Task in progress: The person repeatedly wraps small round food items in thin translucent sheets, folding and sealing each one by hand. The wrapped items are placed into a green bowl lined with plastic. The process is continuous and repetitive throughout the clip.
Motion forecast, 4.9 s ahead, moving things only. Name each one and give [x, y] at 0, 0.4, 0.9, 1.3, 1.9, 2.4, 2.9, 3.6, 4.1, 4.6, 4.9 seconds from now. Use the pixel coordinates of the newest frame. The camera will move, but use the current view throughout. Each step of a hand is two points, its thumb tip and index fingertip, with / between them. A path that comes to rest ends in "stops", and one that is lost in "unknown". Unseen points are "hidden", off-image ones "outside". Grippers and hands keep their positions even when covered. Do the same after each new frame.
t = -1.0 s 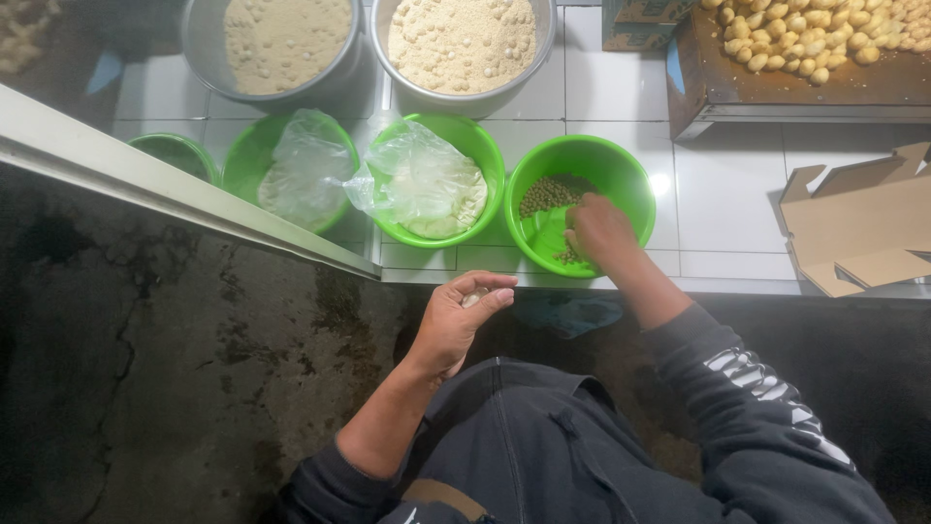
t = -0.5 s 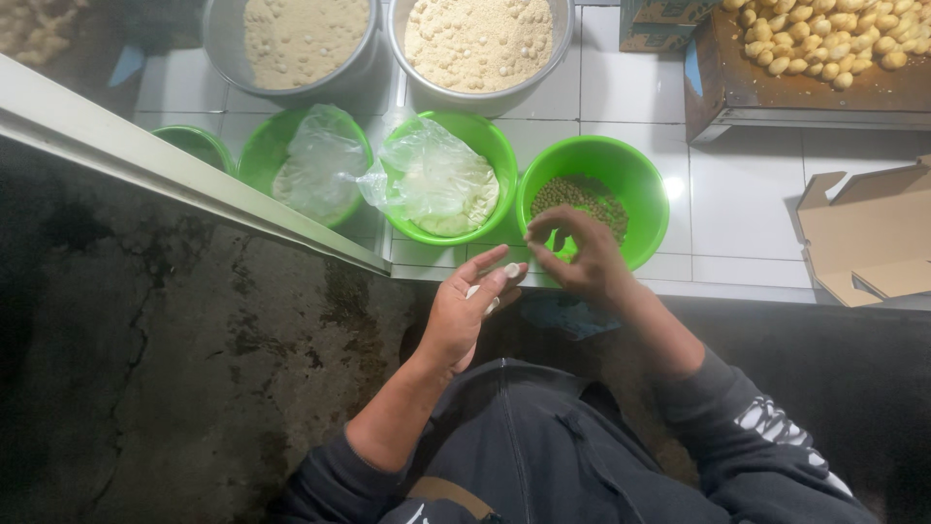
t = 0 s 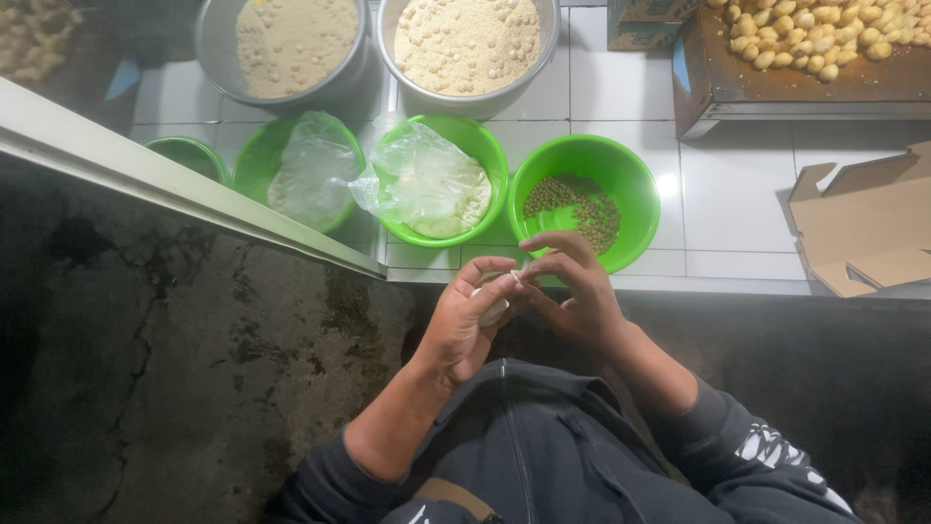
lump of white dough: [493, 309] [501, 318] [493, 313] [502, 316] [467, 267] [471, 290] [481, 311] [476, 316] [476, 313] [476, 311] [483, 316]
left hand: [506, 280]/[510, 266] [506, 283]/[528, 270] [503, 281]/[515, 262] [506, 280]/[532, 266] [479, 258]/[484, 247] [493, 274]/[496, 266] [490, 283]/[504, 268] [494, 286]/[506, 275] [488, 280]/[500, 267] [482, 277]/[489, 260] [490, 283]/[493, 270]
right hand: [520, 291]/[525, 275] [521, 297]/[525, 273] [522, 295]/[512, 276] [545, 177]/[562, 126] [496, 269]/[493, 256] [510, 281]/[506, 264] [525, 277]/[516, 263] [572, 210]/[572, 200] [551, 211]/[551, 198] [497, 292]/[489, 276] [505, 291]/[509, 272]

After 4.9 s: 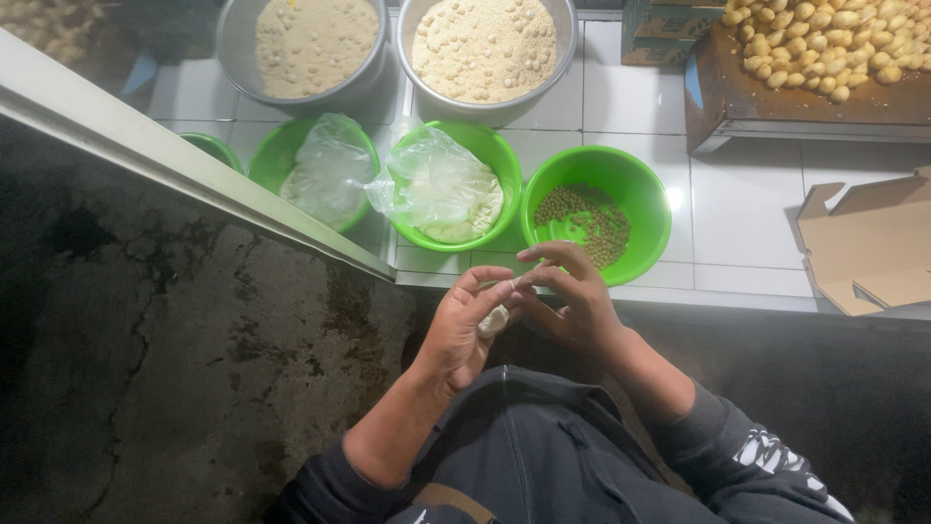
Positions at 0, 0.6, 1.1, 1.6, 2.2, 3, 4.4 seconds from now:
lump of white dough: [493, 320] [497, 324] [495, 329] [464, 285] [467, 292] [483, 293] [483, 295]
left hand: [502, 287]/[505, 275] [507, 289]/[522, 273] [501, 294]/[523, 282] [453, 270]/[473, 246] [484, 281]/[491, 272] [480, 269]/[495, 247] [513, 293]/[519, 274]
right hand: [517, 296]/[522, 277] [521, 299]/[522, 281] [523, 268]/[532, 245] [481, 302]/[472, 281] [497, 286]/[495, 272] [501, 320]/[499, 310] [572, 233]/[565, 221]

